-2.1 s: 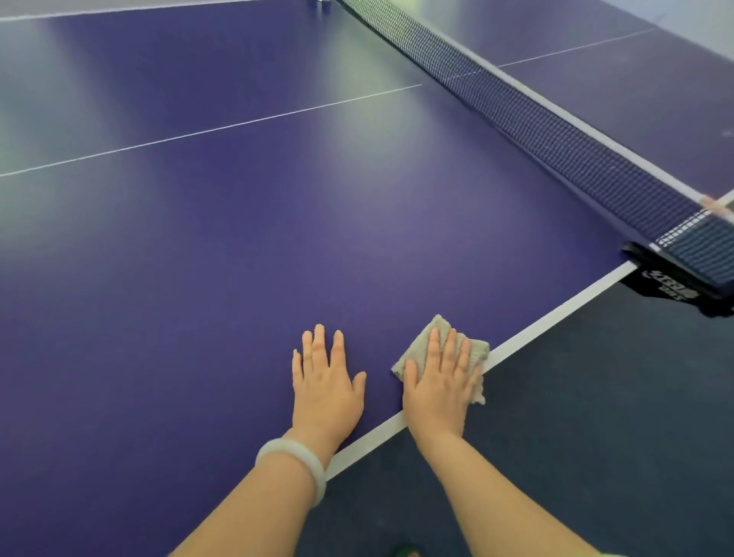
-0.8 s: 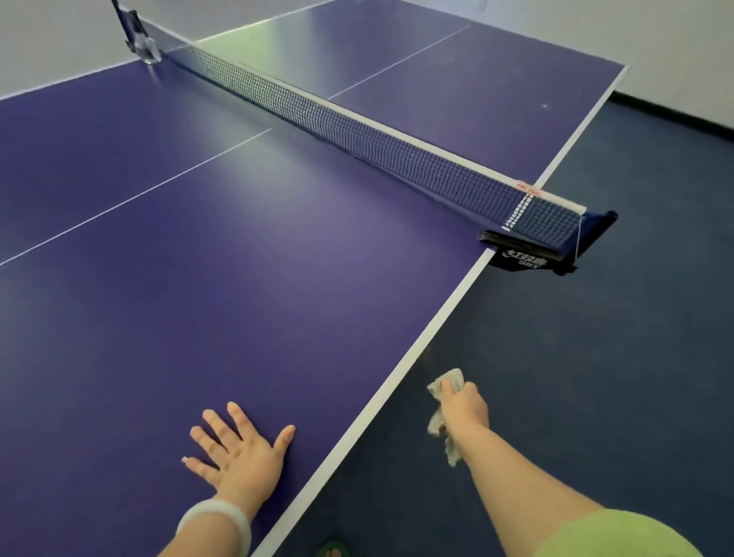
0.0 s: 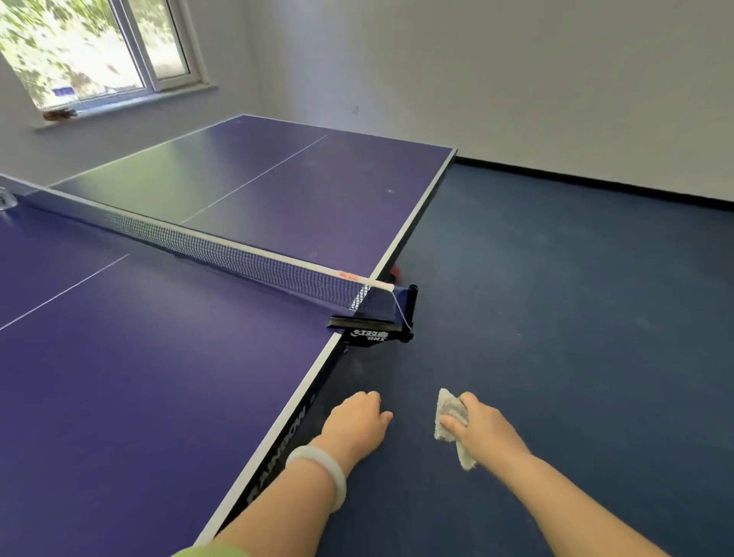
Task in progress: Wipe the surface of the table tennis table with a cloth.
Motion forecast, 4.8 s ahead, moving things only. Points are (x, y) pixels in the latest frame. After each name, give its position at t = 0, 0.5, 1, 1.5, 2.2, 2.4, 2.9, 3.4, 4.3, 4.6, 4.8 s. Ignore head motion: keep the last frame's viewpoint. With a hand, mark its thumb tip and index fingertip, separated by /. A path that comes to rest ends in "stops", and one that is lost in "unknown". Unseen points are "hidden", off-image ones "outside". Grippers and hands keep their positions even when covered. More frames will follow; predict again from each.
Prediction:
grey cleaning cloth: (453, 425) (520, 318) (478, 231) (424, 208) (340, 242) (354, 256) (353, 260) (342, 290) (339, 284) (291, 277) (326, 261)
left hand: (388, 411)/(375, 406) (475, 318)/(461, 317) (441, 240)/(431, 242) (396, 230)/(387, 237) (346, 279)/(326, 286) (345, 282)/(325, 291) (343, 250)/(333, 262) (334, 276)/(321, 296) (343, 270)/(322, 278) (293, 261)/(271, 267) (333, 250)/(312, 250)
right hand: (447, 413)/(461, 419) (514, 309)/(524, 313) (472, 227)/(481, 230) (418, 206)/(423, 206) (344, 241)/(328, 240) (355, 256)/(337, 260) (329, 242)/(316, 241) (321, 242)/(306, 242) (321, 239)/(306, 242) (320, 240)/(305, 241) (322, 230)/(311, 227)

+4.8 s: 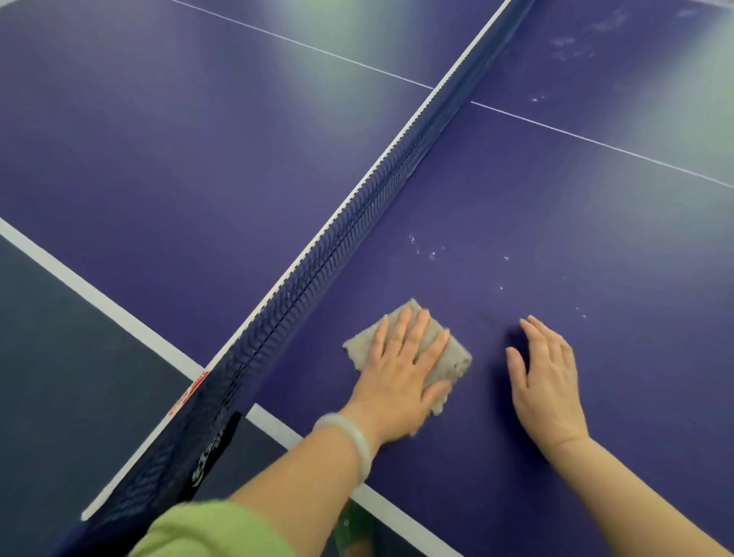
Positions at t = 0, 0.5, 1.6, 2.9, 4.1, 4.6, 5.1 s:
grey cleaning cloth: (407, 362) (457, 384) (354, 431) (383, 260) (394, 238) (492, 253) (488, 254)
left hand: (442, 380)/(439, 331) (497, 406)/(483, 352) (398, 427)/(368, 380) (417, 258)/(398, 220) (428, 239)/(412, 209) (513, 244)/(510, 212) (436, 213)/(423, 187)
right hand: (514, 353)/(524, 326) (528, 368)/(531, 337) (522, 372)/(533, 339) (538, 285)/(559, 271) (550, 274)/(568, 261) (552, 269)/(571, 256) (491, 246)/(487, 227)

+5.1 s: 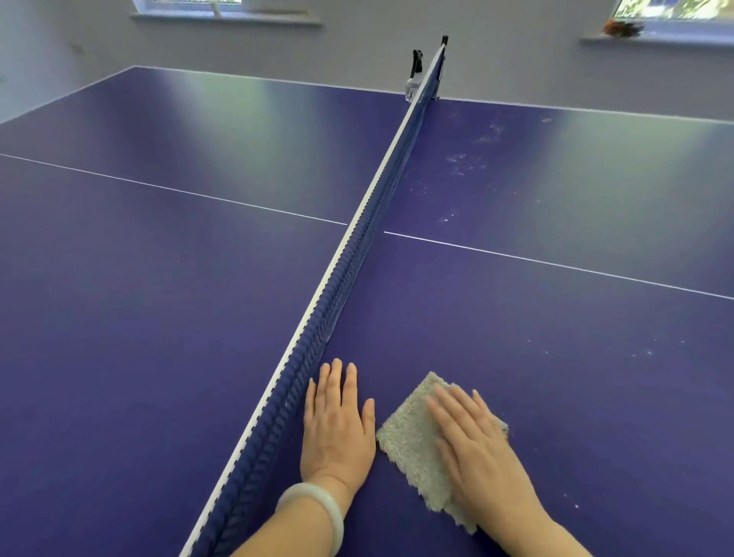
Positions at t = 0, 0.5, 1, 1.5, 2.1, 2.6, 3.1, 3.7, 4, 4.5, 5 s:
grey cleaning cloth: (442, 446) (432, 339) (443, 298) (527, 291) (603, 372) (618, 488) outside outside outside outside outside
left hand: (368, 395)/(348, 358) (364, 402)/(347, 381) (365, 402)/(346, 381) (364, 398)/(345, 373) (368, 400)/(346, 368) (367, 401)/(346, 368) (367, 400)/(345, 367) outside outside outside outside
right hand: (442, 438)/(431, 401) (407, 336)/(405, 304) (412, 288)/(425, 266) (496, 276)/(512, 259) (572, 346)/(597, 327) (573, 457)/(611, 426) outside/(601, 520) outside/(614, 539) outside outside outside

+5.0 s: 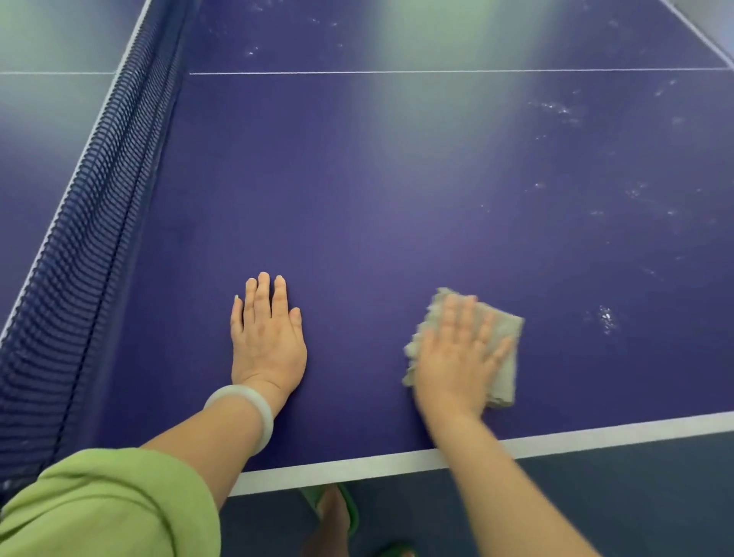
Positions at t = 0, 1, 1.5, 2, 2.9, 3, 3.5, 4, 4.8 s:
grey cleaning cloth: (464, 348) (557, 401) (622, 387) (668, 335) (592, 335) (679, 342) (535, 277) (509, 258) (554, 304)
left hand: (289, 308)/(271, 278) (422, 299)/(407, 260) (475, 304)/(445, 266) (473, 303)/(444, 267) (470, 300)/(447, 264) (472, 300)/(448, 264) (462, 297)/(445, 265) (462, 307)/(437, 281) (463, 302)/(437, 276)
right hand: (432, 335)/(461, 300) (522, 386)/(536, 351) (588, 358)/(614, 336) (635, 313)/(673, 294) (566, 334)/(568, 296) (647, 321)/(674, 299) (507, 279)/(507, 246) (481, 254)/(484, 225) (526, 310)/(522, 273)

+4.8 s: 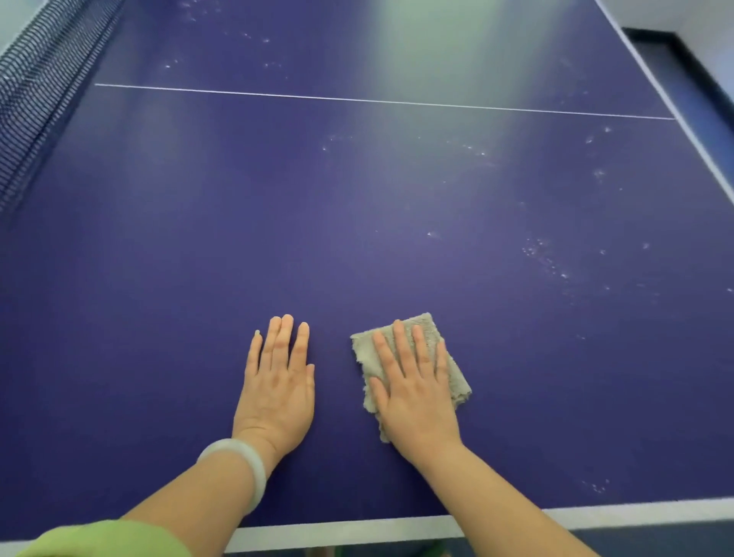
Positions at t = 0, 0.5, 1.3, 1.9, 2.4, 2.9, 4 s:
grey cleaning cloth: (409, 372) (525, 397) (612, 450) (634, 458) (702, 454) (573, 328) (567, 349)
left hand: (305, 364)/(295, 330) (377, 361)/(364, 327) (445, 377)/(414, 342) (454, 378)/(416, 341) (449, 377)/(415, 343) stops
right hand: (378, 376)/(386, 334) (493, 385)/(509, 351) (584, 432)/(598, 400) (606, 442)/(619, 413) (671, 431)/(705, 408) (548, 325)/(550, 290) (539, 339)/(559, 309)

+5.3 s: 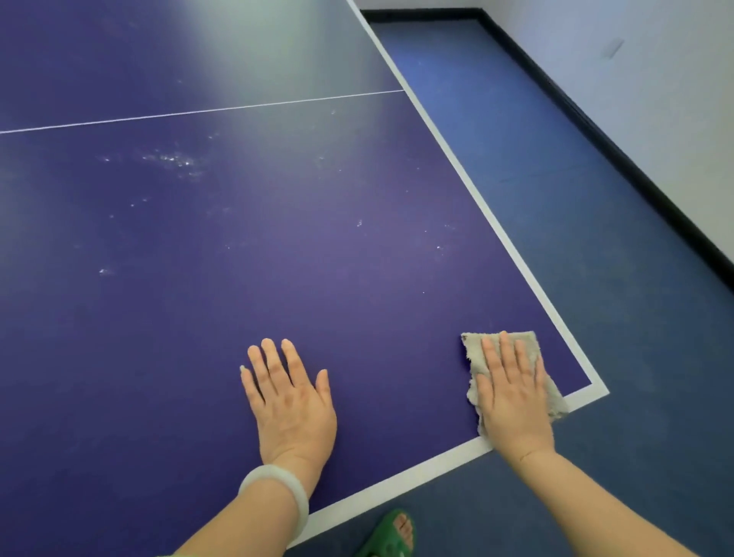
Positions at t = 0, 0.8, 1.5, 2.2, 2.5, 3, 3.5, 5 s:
grey cleaning cloth: (512, 380) (521, 353) (542, 304) (548, 326) (497, 299) (442, 305) (383, 315) (431, 205)
left hand: (318, 375)/(279, 350) (316, 377)/(279, 348) (324, 374)/(281, 349) (324, 373)/(282, 350) (325, 372)/(282, 349) (320, 372)/(280, 350) (318, 372)/(279, 354) (354, 245)/(314, 257)
right hand: (487, 372)/(494, 340) (496, 340)/(512, 317) (524, 292)/(527, 263) (518, 318)/(538, 293) (470, 293)/(481, 264) (424, 314)/(414, 281) (368, 328)/(355, 300) (418, 217)/(399, 200)

